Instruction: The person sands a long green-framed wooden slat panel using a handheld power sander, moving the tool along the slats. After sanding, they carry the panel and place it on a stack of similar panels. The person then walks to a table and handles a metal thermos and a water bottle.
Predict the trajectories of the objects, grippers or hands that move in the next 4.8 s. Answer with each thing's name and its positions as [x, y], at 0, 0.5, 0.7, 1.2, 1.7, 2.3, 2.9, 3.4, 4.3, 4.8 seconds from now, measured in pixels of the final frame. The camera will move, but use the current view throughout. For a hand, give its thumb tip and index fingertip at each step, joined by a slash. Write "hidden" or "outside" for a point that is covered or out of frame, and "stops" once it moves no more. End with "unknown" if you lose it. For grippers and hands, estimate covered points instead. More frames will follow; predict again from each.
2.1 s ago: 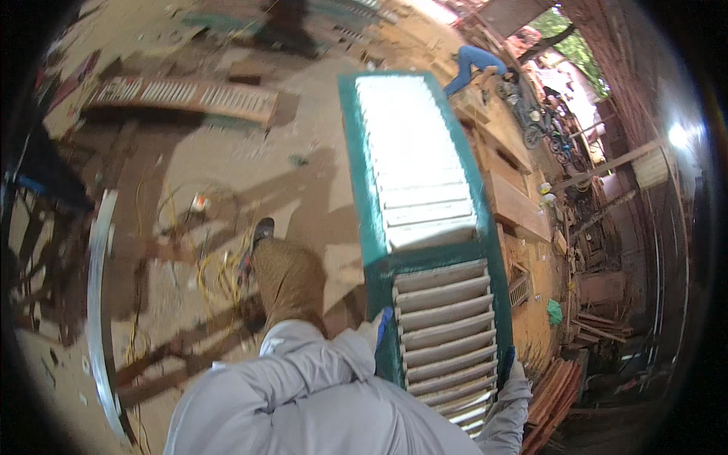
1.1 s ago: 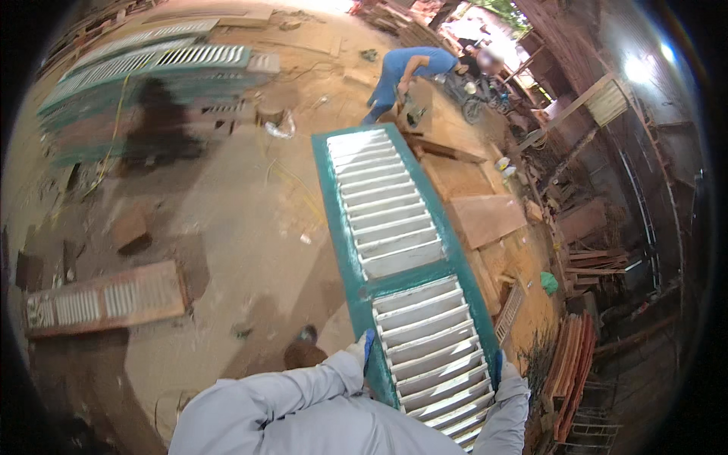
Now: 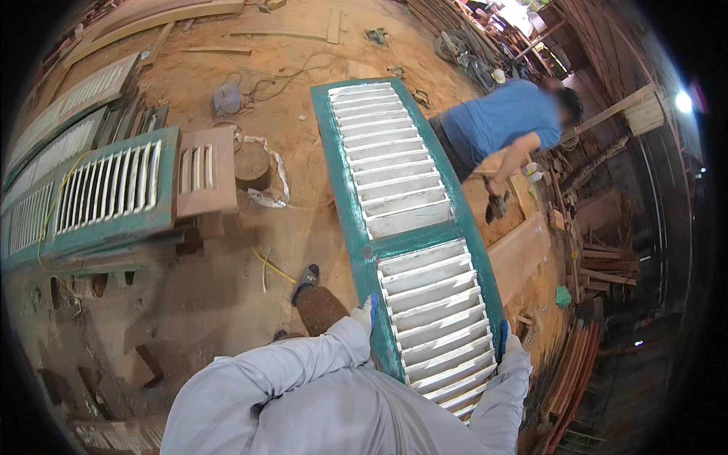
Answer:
green-framed shutter panel with white slats: [438, 316] [437, 183] [425, 144] [391, 77] [371, 39] outside outside outside hidden hidden
left hand: [369, 296]/[381, 309] [376, 158]/[385, 173] [364, 125]/[373, 138] [342, 57]/[347, 70] [336, 32]/[345, 40] [256, 4]/[259, 11] outside unknown
right hand: [508, 321]/[492, 333] [506, 196]/[493, 209] [491, 156]/[478, 169] [452, 92]/[449, 109] [419, 41]/[422, 47] outside outside outside unknown

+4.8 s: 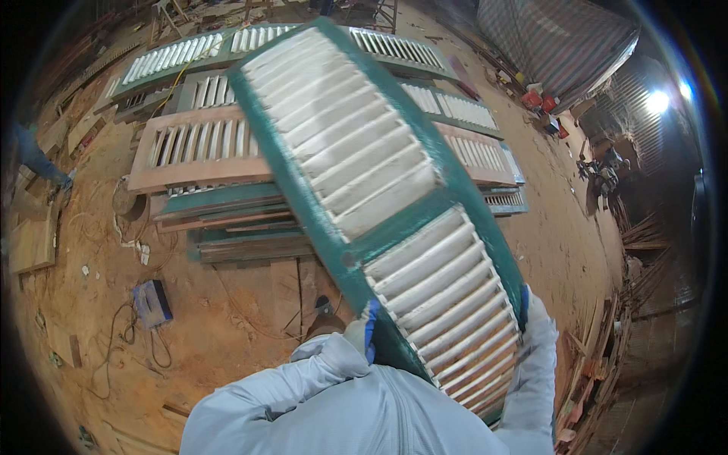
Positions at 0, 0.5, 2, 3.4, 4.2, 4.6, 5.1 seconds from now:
green-framed shutter panel with white slats: [444, 301] [455, 192] [387, 97] [356, 71] [377, 62] [387, 76] [390, 76]
left hand: [371, 306]/[386, 311] [420, 213]/[423, 208] [386, 102]/[390, 103] [333, 69]/[338, 72] [353, 51]/[358, 56] [371, 54]/[373, 61] [385, 56]/[385, 64]
right hand: [524, 286]/[510, 289] [484, 141]/[481, 153] [388, 60]/[389, 68] [360, 47]/[363, 52] [433, 71]/[432, 76] [427, 79]/[421, 85] [428, 74]/[423, 78]

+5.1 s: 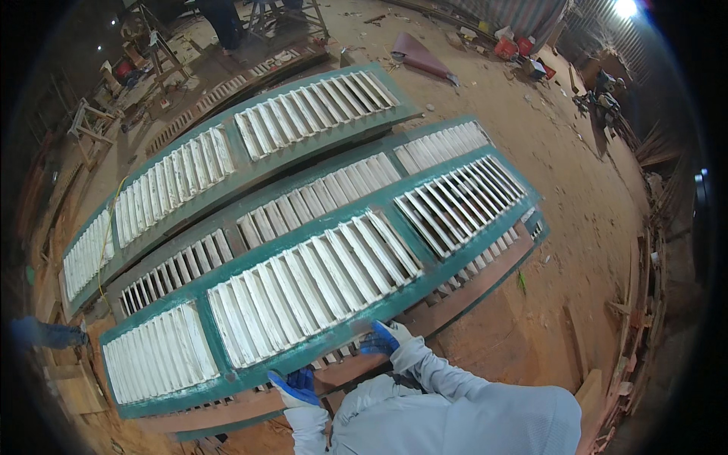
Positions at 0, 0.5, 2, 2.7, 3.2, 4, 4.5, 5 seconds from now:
green-framed shutter panel with white slats: [316, 284] [267, 284] [189, 389] [266, 319] [283, 275] [284, 225] stops
bare brown wooden shutter panel: [345, 362] [329, 349] [296, 370] [324, 351] [318, 359] [326, 351] [334, 323] [334, 323]
left hand: [268, 372]/[281, 360] [254, 378]/[267, 368] outside [258, 447]/[269, 437] [263, 418]/[270, 408] [236, 432]/[238, 420] outside unknown
right hand: [374, 322]/[366, 326] [323, 325]/[335, 328] [197, 423]/[183, 405] [314, 318]/[324, 304] [328, 262]/[336, 248] [432, 326]/[430, 339] [384, 385]/[407, 362] outside

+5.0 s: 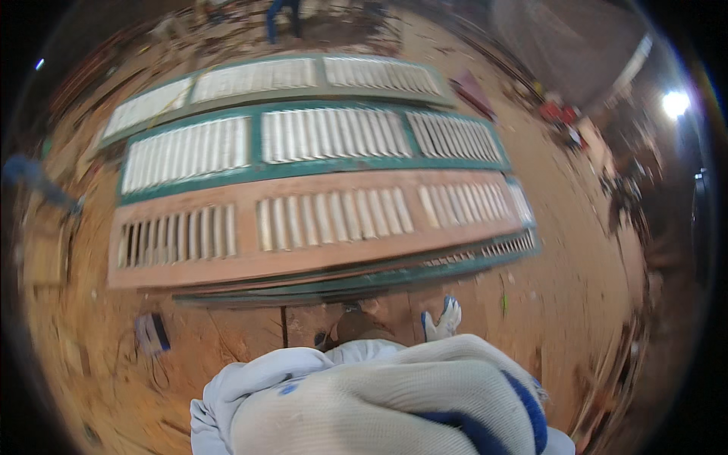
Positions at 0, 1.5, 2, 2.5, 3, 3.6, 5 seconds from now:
left hand: outside [590, 348]/[588, 352] [537, 290]/[532, 288] [571, 225]/[569, 225] [645, 222]/[647, 229] [649, 222]/[649, 228] [606, 106]/[605, 109]
right hand: [424, 316]/[448, 297] [479, 418]/[475, 421] [502, 409]/[500, 410] [566, 316]/[564, 321] [576, 316]/[573, 321] [608, 278]/[607, 281] [584, 120]/[583, 118]

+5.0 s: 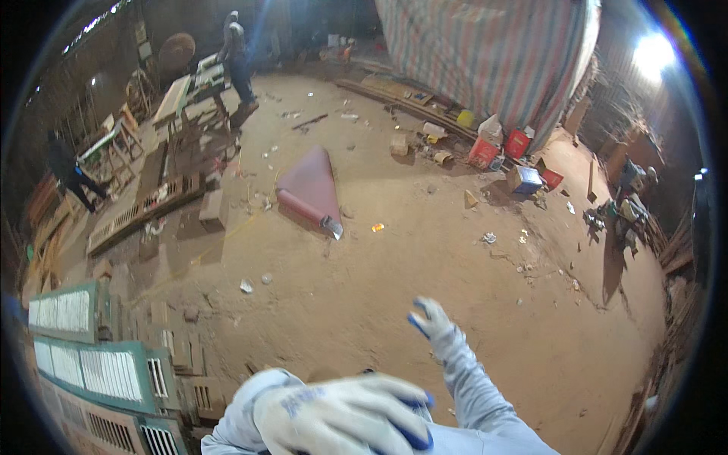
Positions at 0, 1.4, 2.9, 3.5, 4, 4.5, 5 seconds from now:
left hand: outside [348, 34]/[351, 33] [312, 21]/[313, 23] [299, 16]/[300, 18] [291, 13]/[289, 12] [286, 16]/[287, 17] [281, 18]/[280, 20]
right hand: [408, 318]/[413, 305] [356, 41]/[352, 44] [320, 22]/[318, 22] [301, 21]/[300, 23] [293, 13]/[291, 15] stops

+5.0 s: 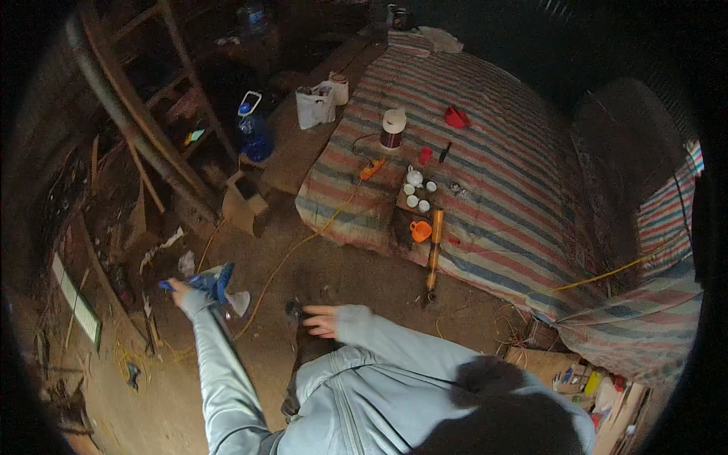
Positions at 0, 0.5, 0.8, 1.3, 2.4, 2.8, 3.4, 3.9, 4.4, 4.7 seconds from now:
stainless steel thermos: [320, 90] [320, 90] [320, 90] [320, 90] [320, 90] [318, 87] [316, 65] [293, 110] stops
left hand: [184, 265]/[185, 273] [153, 96]/[162, 101] [243, 14]/[249, 20] [253, 7]/[255, 10] [257, 75]/[257, 78] [285, 113]/[283, 112] [284, 113]/[280, 117] [282, 121]/[279, 122] [281, 120]/[274, 119] [279, 118]/[269, 116]
right hand: [325, 326]/[314, 303] [205, 55]/[200, 44] [242, 22]/[237, 15] [254, 14]/[251, 11] [301, 76]/[304, 72] [311, 84]/[311, 75] [308, 65]/[309, 53] [292, 99]/[283, 93] [296, 79]/[293, 72] [294, 79]/[289, 71]

